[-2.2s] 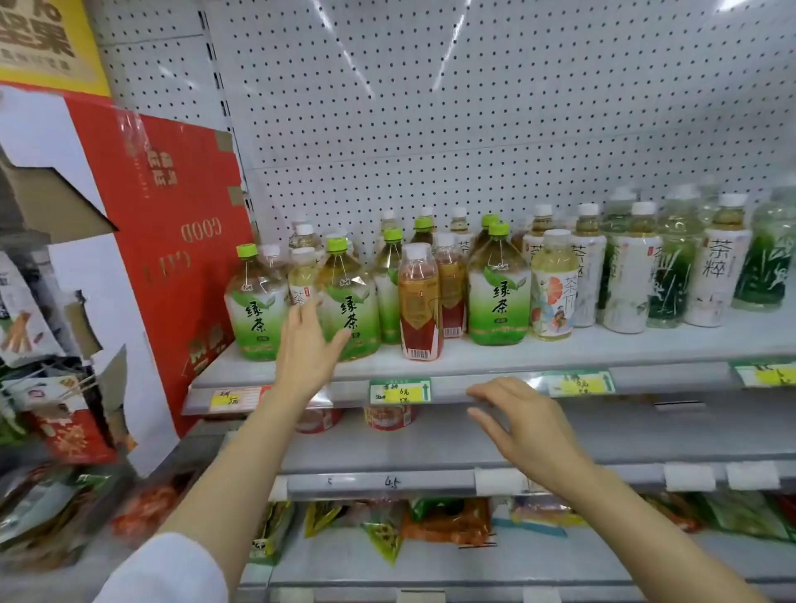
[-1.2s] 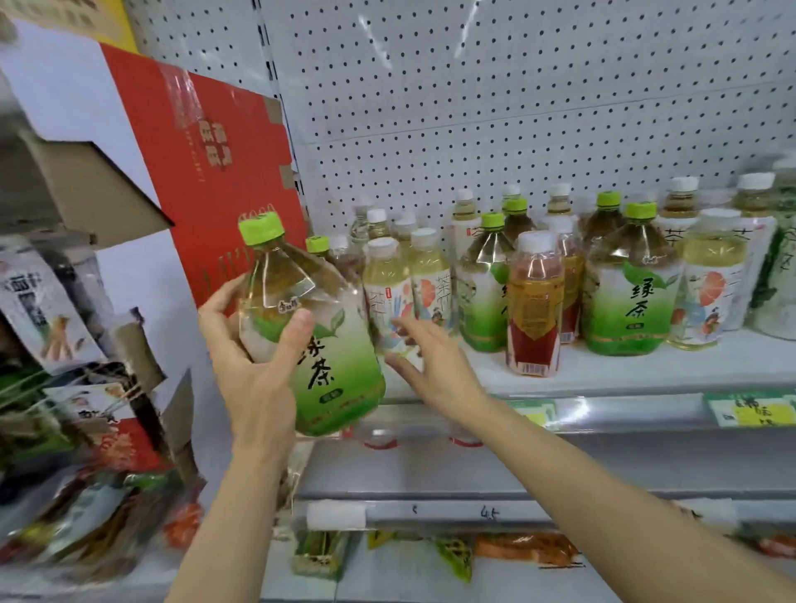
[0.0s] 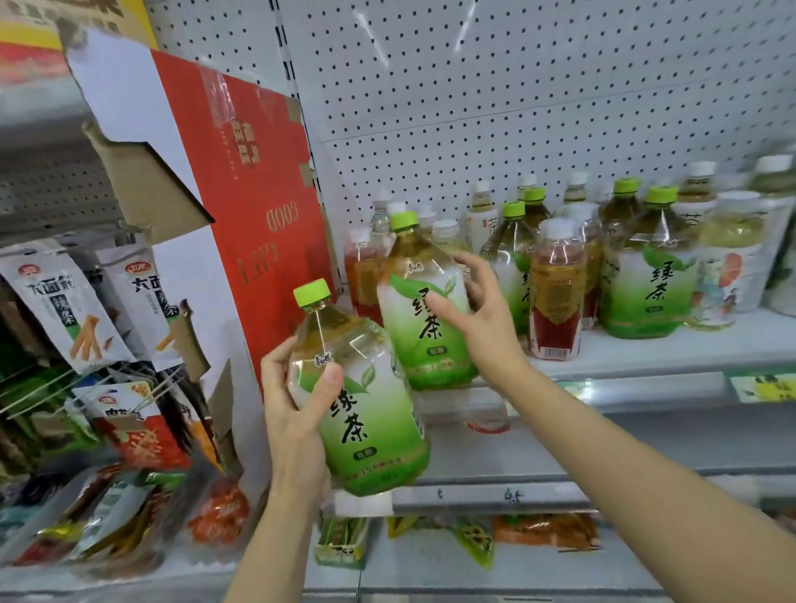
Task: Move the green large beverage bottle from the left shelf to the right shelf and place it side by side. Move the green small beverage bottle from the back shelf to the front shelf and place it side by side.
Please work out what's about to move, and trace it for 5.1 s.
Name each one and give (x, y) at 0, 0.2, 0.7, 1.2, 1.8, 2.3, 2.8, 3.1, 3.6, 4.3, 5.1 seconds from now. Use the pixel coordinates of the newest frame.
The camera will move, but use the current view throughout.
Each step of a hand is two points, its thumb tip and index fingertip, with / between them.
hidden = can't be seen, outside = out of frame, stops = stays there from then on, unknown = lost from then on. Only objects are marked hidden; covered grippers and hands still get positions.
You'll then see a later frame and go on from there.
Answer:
large green tea bottle: (358, 395) (436, 378) outside outside outside outside outside outside outside outside outside
large green tea bottle: (425, 307) (539, 331) outside outside outside outside outside outside outside outside outside
left hand: (342, 362)/(309, 338) (423, 336)/(386, 313) outside/(745, 342) outside outside outside outside outside outside outside outside
right hand: (424, 294)/(447, 253) (547, 323)/(569, 280) outside outside outside outside outside outside outside outside outside

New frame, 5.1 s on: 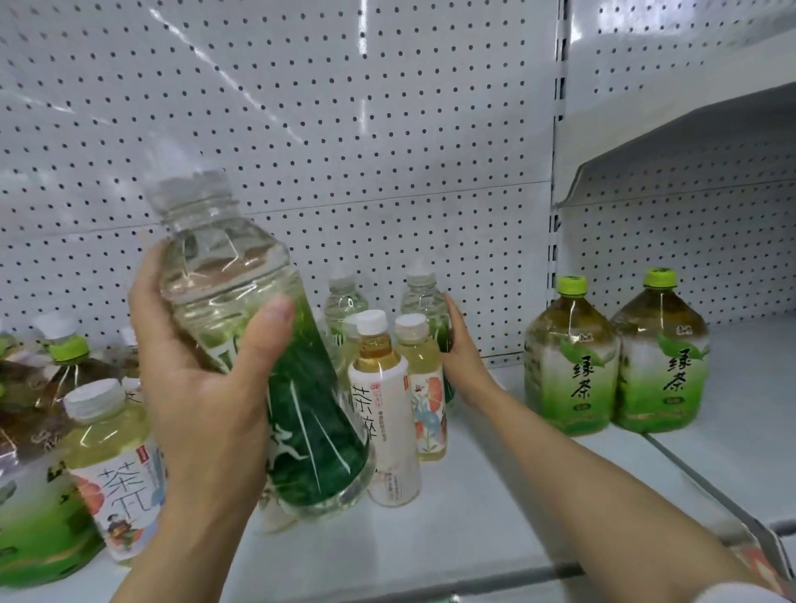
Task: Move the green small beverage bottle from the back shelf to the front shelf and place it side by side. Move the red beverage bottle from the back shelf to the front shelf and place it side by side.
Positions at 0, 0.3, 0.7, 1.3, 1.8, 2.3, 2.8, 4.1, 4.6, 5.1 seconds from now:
slim green sports drink bottle: (267, 342) (273, 387) (316, 508) hidden hidden hidden outside outside stops
slim green sports drink bottle: (427, 326) (452, 326) (521, 357) outside outside outside outside outside outside outside
left hand: (281, 302)/(184, 239) (313, 346)/(214, 258) (360, 418)/(269, 352) outside unknown
right hand: (406, 341)/(439, 291) (440, 316)/(476, 271) (510, 331)/(559, 267) outside/(346, 552) unknown

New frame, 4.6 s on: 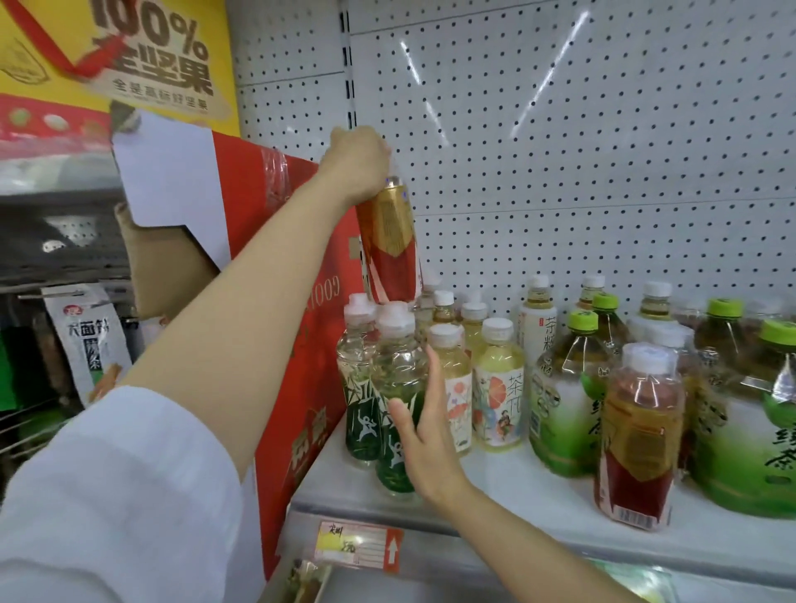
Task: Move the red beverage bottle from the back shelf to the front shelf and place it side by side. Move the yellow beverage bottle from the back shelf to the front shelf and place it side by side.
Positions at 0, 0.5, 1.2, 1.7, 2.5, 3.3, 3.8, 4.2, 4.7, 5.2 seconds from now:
red and gold tea bottle: (389, 236) (400, 224) (585, 439) (647, 501) outside outside outside outside outside outside
yellow floral-label tea bottle: (450, 388) (450, 388) (444, 389) (455, 394) (687, 506) (771, 466) outside outside outside outside
left hand: (379, 143)/(384, 161) (398, 99)/(403, 122) (467, 339)/(444, 323) (480, 348)/(456, 328) (717, 385)/(679, 361) outside/(770, 343) outside outside outside outside
right hand: (391, 392)/(428, 343) (410, 381)/(432, 338) (585, 429)/(608, 371) (653, 511)/(667, 440) outside outside outside outside outside outside

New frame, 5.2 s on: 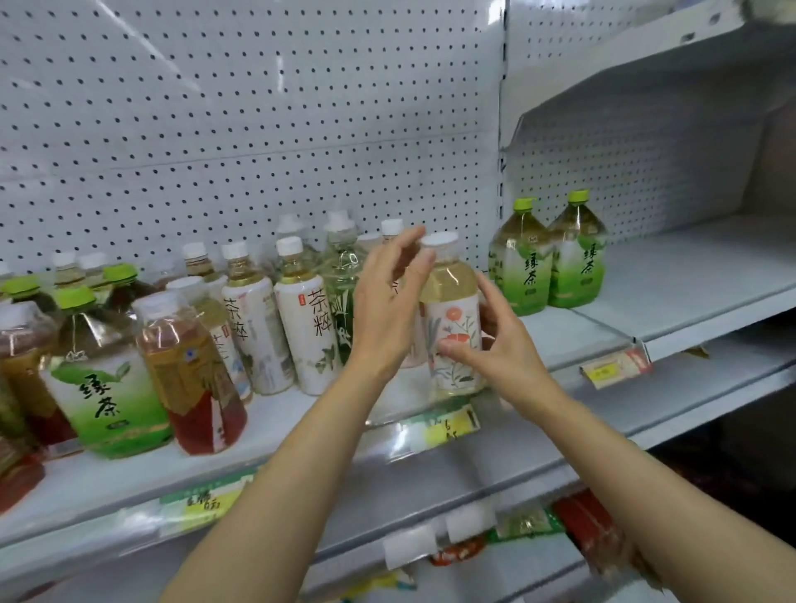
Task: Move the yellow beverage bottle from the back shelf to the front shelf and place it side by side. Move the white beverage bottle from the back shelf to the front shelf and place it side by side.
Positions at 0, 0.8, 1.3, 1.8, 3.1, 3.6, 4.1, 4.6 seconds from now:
yellow floral-label tea bottle: (450, 317) (478, 286) stops
white-label tea bottle: (307, 318) (307, 318) (305, 315) (298, 320) outside outside outside outside
white-label tea bottle: (400, 280) (400, 280) (400, 280) (405, 293) (50, 490) outside outside outside
left hand: (428, 249)/(424, 227) (409, 290)/(404, 248) (329, 290)/(268, 289) (282, 277)/(235, 265) outside outside outside outside
right hand: (436, 344)/(465, 268) (468, 305)/(482, 248) (425, 306)/(445, 260) (379, 302)/(423, 251) (6, 509)/(105, 394) outside/(0, 401) outside outside

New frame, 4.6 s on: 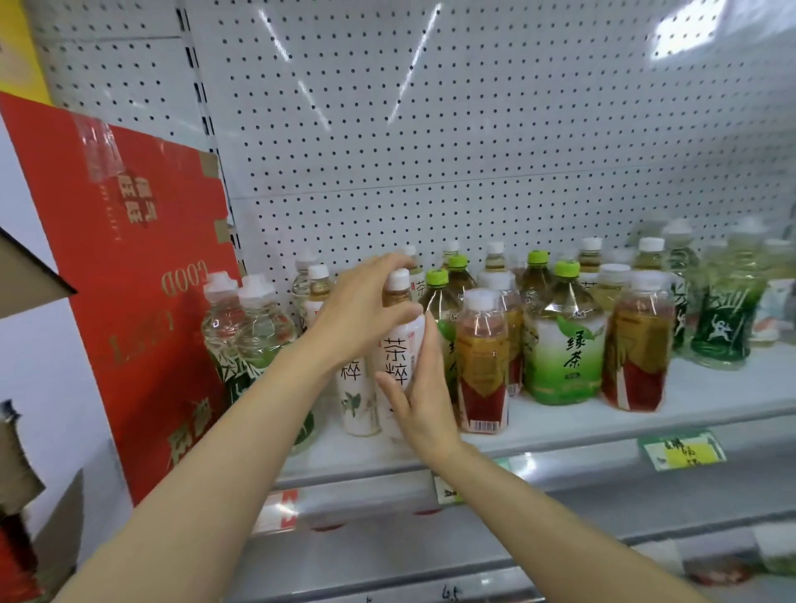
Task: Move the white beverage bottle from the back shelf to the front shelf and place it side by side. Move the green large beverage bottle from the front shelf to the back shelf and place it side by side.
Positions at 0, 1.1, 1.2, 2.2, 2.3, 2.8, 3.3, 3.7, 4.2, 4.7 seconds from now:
red and gold tea bottle: (639, 342) (639, 342) (639, 342) (687, 334) stops
white-label tea bottle: (400, 358) (406, 375) stops
red and gold tea bottle: (481, 363) (516, 360) (551, 354) (642, 337) stops
large green tea bottle: (442, 329) (444, 341) (445, 342) (449, 320) (460, 301) (490, 326) (477, 348) (571, 383) outside outside
large green tea bottle: (563, 337) (563, 337) (563, 337) (563, 337) (563, 337) (565, 337) (594, 342) (715, 399) outside outside
left hand: (422, 307)/(415, 258) (456, 291)/(441, 283) (448, 287)/(439, 284) (435, 256)/(420, 235) (453, 223)/(429, 206) (486, 229)/(479, 209) (480, 254)/(479, 238) (589, 282)/(593, 265) outside outside
right hand: (376, 359)/(425, 308) (490, 371)/(547, 294) (521, 364)/(586, 286) (670, 334)/(730, 274) (693, 313)/(748, 271) (547, 275)/(561, 266) (592, 252)/(578, 264) (713, 284)/(696, 298) outside outside

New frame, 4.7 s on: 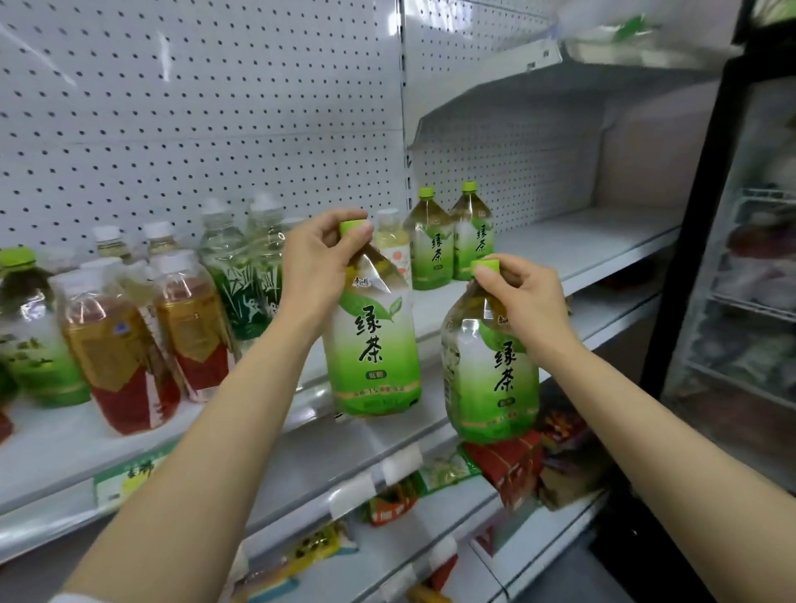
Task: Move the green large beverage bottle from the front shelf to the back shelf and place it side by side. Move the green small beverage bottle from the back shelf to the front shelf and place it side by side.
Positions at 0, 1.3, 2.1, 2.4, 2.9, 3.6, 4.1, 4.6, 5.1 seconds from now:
large green tea bottle: (369, 323) (448, 256) stops
large green tea bottle: (490, 357) (512, 230) (491, 241) (488, 241) (493, 239) (493, 239) hidden hidden hidden
slim green sports drink bottle: (270, 255) (270, 255) (270, 255) (270, 255) (270, 255) (257, 229) (58, 331) (79, 393) (33, 462)
slim green sports drink bottle: (228, 274) (228, 274) (228, 274) (228, 274) (228, 274) (231, 274) (234, 274) (280, 264) (229, 330)
left hand: (369, 229)/(370, 217) (476, 260)/(436, 193) (468, 260)/(433, 202) (467, 259)/(432, 205) (428, 239)/(411, 198) (284, 213)/(193, 174) (24, 292)/outside (76, 346)/outside (19, 424)/outside
right hand: (477, 266)/(472, 272) (511, 173)/(503, 183) (474, 261)/(490, 210) (473, 260)/(488, 211) (473, 259)/(474, 228) (328, 279)/(321, 257) (206, 285)/(253, 227) (257, 269)/(299, 214) (200, 347)/(243, 261)

